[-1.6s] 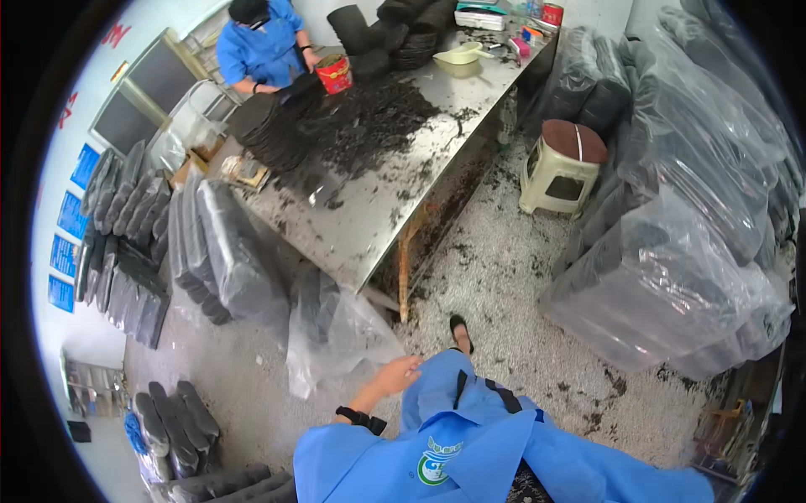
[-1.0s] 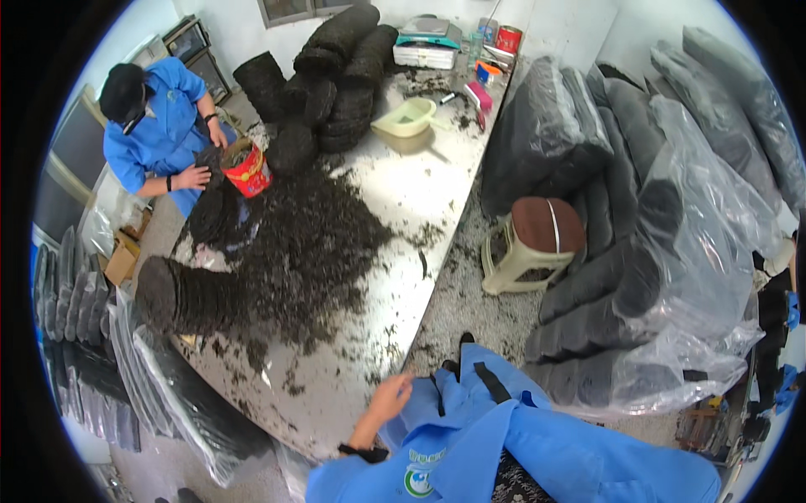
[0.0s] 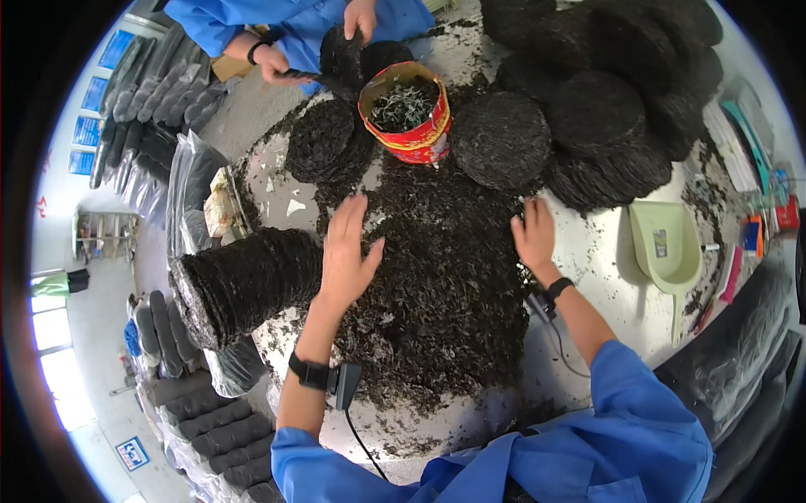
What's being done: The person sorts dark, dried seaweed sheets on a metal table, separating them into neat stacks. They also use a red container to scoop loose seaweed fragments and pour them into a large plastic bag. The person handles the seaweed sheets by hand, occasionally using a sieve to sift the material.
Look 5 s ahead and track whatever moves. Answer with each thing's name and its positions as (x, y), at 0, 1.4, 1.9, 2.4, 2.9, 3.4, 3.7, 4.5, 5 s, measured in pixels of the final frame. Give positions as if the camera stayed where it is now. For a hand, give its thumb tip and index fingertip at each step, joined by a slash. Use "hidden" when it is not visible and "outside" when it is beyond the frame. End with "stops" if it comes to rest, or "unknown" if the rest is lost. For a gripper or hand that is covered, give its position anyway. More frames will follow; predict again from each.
red cylindrical container: (407, 113) (359, 149) (397, 186) (397, 186) (404, 181) (479, 460) outside outside outside
pale green dustpan: (665, 248) (665, 248) (665, 248) (653, 248) (651, 275) (658, 324) hidden hidden hidden
pile of loose seaweed fragments: (435, 289) (428, 323) (445, 345) (402, 334) (400, 325) (400, 325) (400, 325) hidden hidden
left hand: (379, 238)/(366, 197) (368, 206)/(357, 205) (450, 254)/(452, 230) (506, 365)/(508, 342) (406, 211)/(401, 207) (491, 479)/(488, 481) outside outside outside
right hand: (511, 228)/(522, 206) (482, 284)/(479, 267) (620, 300)/(645, 278) (658, 312)/(667, 297) (678, 327)/(686, 306) (574, 365)/(559, 363) (451, 472)/(450, 471) outside outside

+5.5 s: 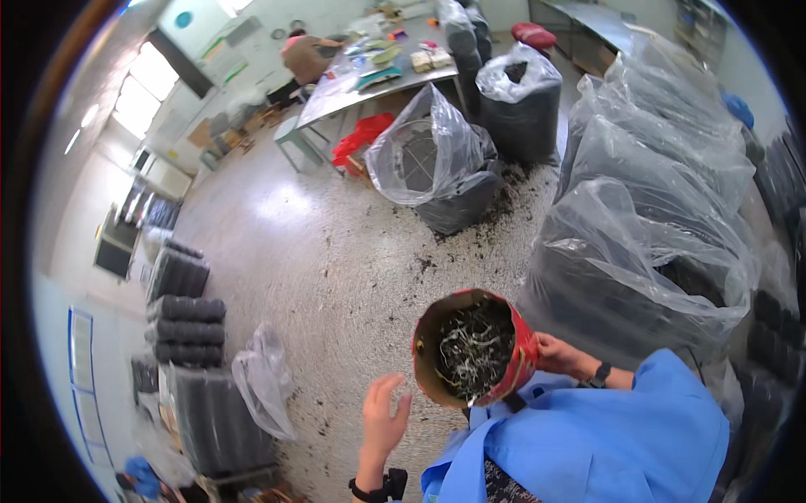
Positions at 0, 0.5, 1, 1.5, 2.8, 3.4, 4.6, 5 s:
red cylindrical container: (475, 348) (456, 184) (459, 143) (428, 104) (402, 95) (412, 98) (422, 99) (418, 105)
round wire mesh sieve: (428, 156) (428, 156) (428, 156) (410, 158) (350, 167) (355, 159) (335, 121) (327, 110)
left hand: (410, 396)/(402, 377) (385, 212)/(384, 208) (391, 193)/(382, 196) (371, 184)/(372, 180) (339, 209)/(330, 220) (342, 203)/(333, 214) (323, 149)/(316, 158) (320, 134)/(322, 136)
right hand: (539, 346)/(527, 345) (482, 206)/(483, 209) (453, 152)/(464, 160) (447, 112)/(451, 117) (427, 102)/(431, 98) (437, 101)/(443, 97) (446, 109)/(452, 106) (432, 110)/(436, 109)

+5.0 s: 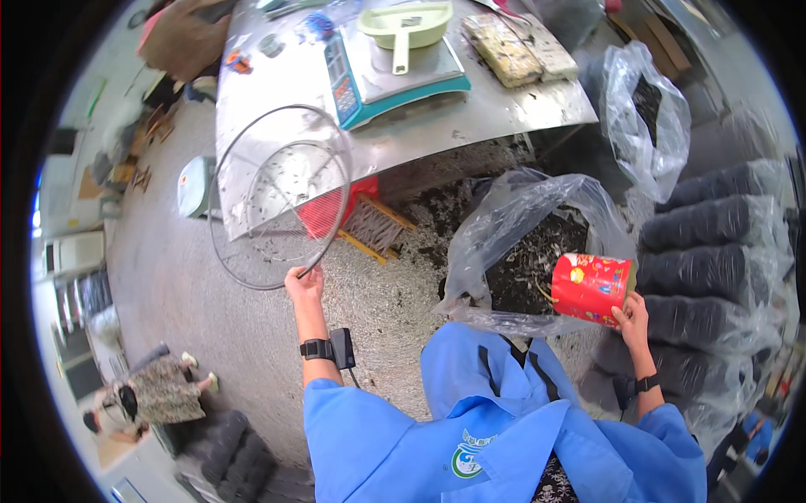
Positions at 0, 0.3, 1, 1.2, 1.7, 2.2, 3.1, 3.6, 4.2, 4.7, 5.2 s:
red cylindrical container: (592, 289) (590, 294) (574, 311) (596, 303) (616, 288) (609, 295) (637, 326) (606, 344) (646, 367) (598, 331) (498, 321)
round wire mesh sieve: (280, 197) (267, 162) stops
left hand: (300, 272)/(302, 264) (285, 221)/(303, 217) (542, 289)/(537, 282) (527, 279)/(525, 261) (456, 298)/(436, 293) (466, 301)/(464, 307) (476, 305)/(468, 286) (560, 300)/(560, 282) (575, 320)/(581, 299) (576, 379)/(571, 366) (469, 366)/(482, 369)
right hand: (614, 307)/(623, 311) (612, 319)/(613, 326) (592, 342)/(592, 353) (612, 332)/(612, 344) (635, 320)/(635, 327) (632, 317)/(637, 328) (675, 350)/(670, 363) (654, 372)/(649, 385) (673, 400)/(666, 410) (619, 384)/(652, 357) (509, 380)/(515, 382)

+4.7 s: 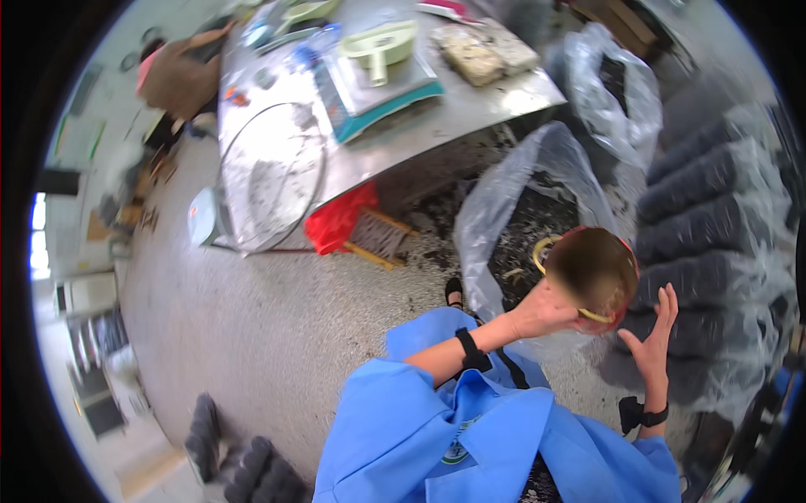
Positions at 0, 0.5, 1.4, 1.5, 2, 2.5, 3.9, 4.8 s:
red cylindrical container: (591, 278) (491, 276) (380, 271) (384, 275) (427, 316) (452, 420) (415, 397) (415, 382)
round wire mesh sieve: (272, 177) (272, 177) (279, 181) (278, 181) (264, 209) (474, 227) (532, 221) (532, 221)
left hand: (580, 329)/(572, 316) (471, 321)/(479, 314) (294, 263)/(298, 260) (281, 259)/(279, 257) (249, 299)/(248, 278) (367, 247)/(390, 208) (342, 116)/(339, 101) (303, 155)/(303, 162)
right hand: (627, 332)/(653, 297) (512, 334)/(517, 334) (369, 307)/(379, 297) (375, 307)/(386, 297) (414, 340)/(423, 332) (434, 431)/(447, 430) (398, 412)/(414, 417) (389, 402)/(405, 402)

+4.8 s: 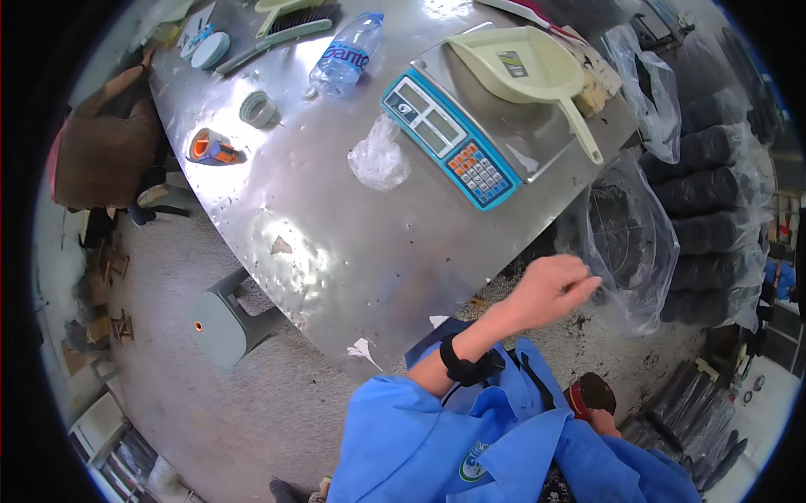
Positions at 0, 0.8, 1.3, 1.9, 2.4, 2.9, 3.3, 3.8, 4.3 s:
red cylindrical container: (588, 399) (629, 431) (695, 409) (720, 391) (732, 356) (739, 356) (746, 354) (760, 317) (758, 306)
left hand: (583, 283)/(568, 287) (725, 473)/(723, 483) (740, 433)/(738, 440) (720, 379)/(720, 368) (732, 352)/(732, 345) (741, 350)/(739, 346) (749, 348)/(747, 344) (759, 321)/(759, 317) (757, 308)/(754, 306)
right hand: (579, 424)/(587, 416) (627, 427)/(629, 425) (683, 415)/(683, 415) (710, 395)/(709, 396) (715, 400)/(714, 399) (711, 405)/(709, 406) (722, 382)/(721, 382) (734, 370)/(733, 370) (733, 376)/(733, 375)

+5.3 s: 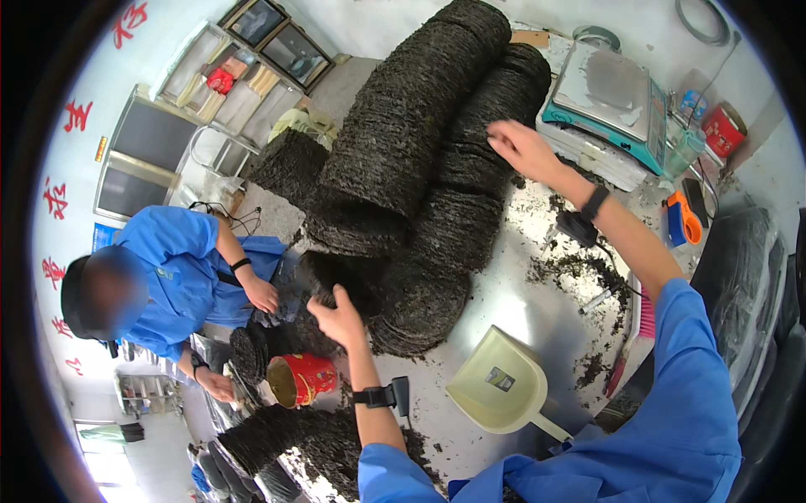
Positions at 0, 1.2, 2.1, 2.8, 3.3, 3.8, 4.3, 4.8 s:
pale green dustpan: (500, 381) (500, 381) (500, 381) (500, 381) (506, 356) (471, 452) stops
tall stack of round seaweed sheets: (413, 111) (410, 152) (316, 394) (354, 442) (334, 471) (337, 475) (338, 444) outside
left hand: (339, 282)/(320, 291) (386, 256)/(345, 267) outside outside outside outside (304, 502)/(305, 487) outside
right hand: (495, 143)/(494, 133) (434, 56)/(451, 63) (397, 335)/(390, 311) (416, 420)/(415, 414) (558, 400)/(555, 381) (487, 447)/(476, 439) (363, 493)/(379, 477) outside

